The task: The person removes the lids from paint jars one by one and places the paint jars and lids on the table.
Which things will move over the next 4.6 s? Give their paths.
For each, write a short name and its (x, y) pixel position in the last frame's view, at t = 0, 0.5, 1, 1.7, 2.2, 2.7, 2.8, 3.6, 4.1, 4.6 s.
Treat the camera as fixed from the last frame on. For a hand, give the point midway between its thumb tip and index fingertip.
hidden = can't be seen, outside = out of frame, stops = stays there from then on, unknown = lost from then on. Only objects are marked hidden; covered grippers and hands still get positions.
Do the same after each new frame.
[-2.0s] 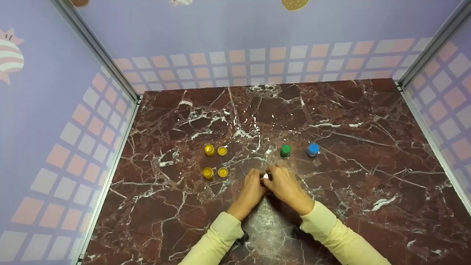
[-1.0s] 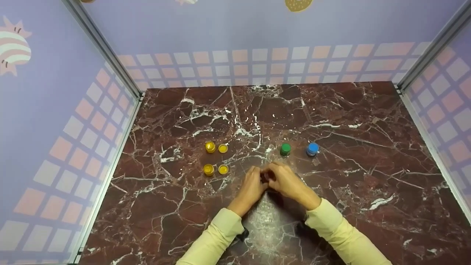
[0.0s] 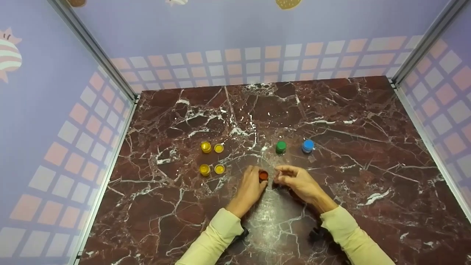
red paint jar: (263, 176) (261, 172) (249, 160) (239, 146) stops
red jar lid: (277, 177) (277, 182) (276, 183) (274, 187) (272, 186) (265, 178) (264, 177) (259, 167) (257, 155) (254, 149)
left hand: (262, 173) (259, 168) (248, 158) (239, 144) stops
right hand: (274, 172) (273, 179) (272, 179) (268, 186) (266, 185) (259, 177) (259, 176) (254, 165) (253, 153) (251, 145)

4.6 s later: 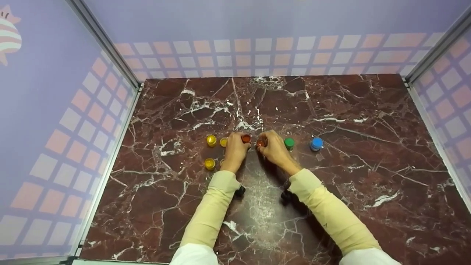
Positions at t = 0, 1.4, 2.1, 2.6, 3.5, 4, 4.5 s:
green paint jar: (288, 146) (288, 146) (286, 146) (285, 146) (288, 168) (287, 181) (276, 190)
green jar lid: (289, 142) (289, 142) (287, 142) (285, 143) (288, 165) (287, 178) (278, 185)
left hand: (245, 138) (244, 138) (245, 138) (244, 137) (244, 144) (268, 177) (272, 185)
right hand: (258, 140) (254, 138) (275, 135) (282, 141) (285, 163) (283, 178) (277, 183)

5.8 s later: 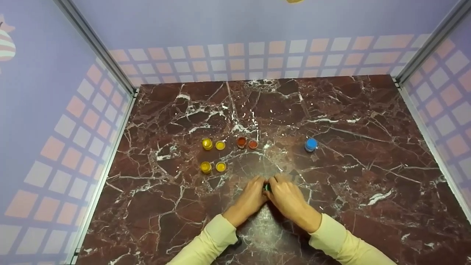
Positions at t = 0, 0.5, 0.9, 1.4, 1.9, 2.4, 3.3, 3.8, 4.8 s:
right hand: (266, 185) (265, 189) (269, 186) (269, 178) (266, 185) (264, 186) (269, 172) (268, 183) (266, 185)

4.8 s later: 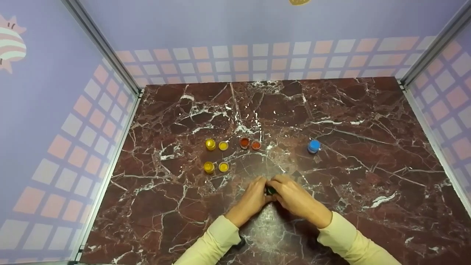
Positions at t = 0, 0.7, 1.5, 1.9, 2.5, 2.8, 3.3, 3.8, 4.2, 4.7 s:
right hand: (268, 186) (276, 173) (267, 186) (266, 190) (268, 184) (268, 178) (267, 185) (266, 186) (267, 187) (274, 183)

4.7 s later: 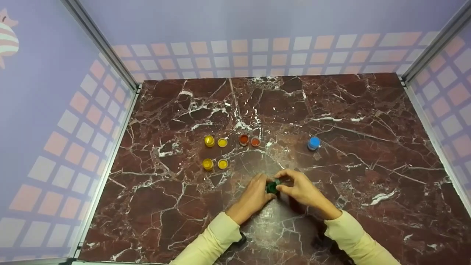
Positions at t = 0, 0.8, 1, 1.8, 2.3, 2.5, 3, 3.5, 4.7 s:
green paint jar: (272, 188) (270, 188) (268, 186) (250, 172) (245, 165) stops
green jar lid: (277, 182) (278, 181) (279, 180) (279, 177) (279, 174) (278, 172) (273, 166) (267, 161) (258, 164)
left hand: (270, 186) (270, 184) (267, 183) (252, 170) (245, 162) stops
right hand: (273, 181) (275, 178) (275, 175) (276, 172) (275, 170) (274, 168) (269, 163) (263, 158) (253, 161)

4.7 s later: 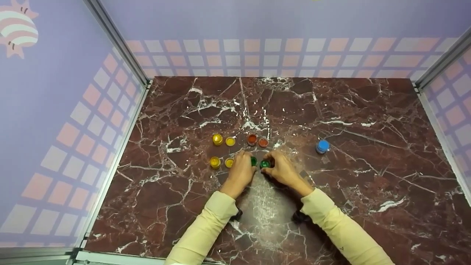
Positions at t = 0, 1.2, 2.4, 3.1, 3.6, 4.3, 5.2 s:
blue paint jar with lid: (322, 147) (322, 147) (322, 147) (321, 146) (318, 151) (313, 165) (302, 180)
left hand: (252, 159) (252, 159) (252, 158) (252, 158) (255, 154) (275, 167) (289, 182)
right hand: (261, 161) (260, 161) (312, 135) (313, 140) (312, 146) (306, 161) (295, 176)

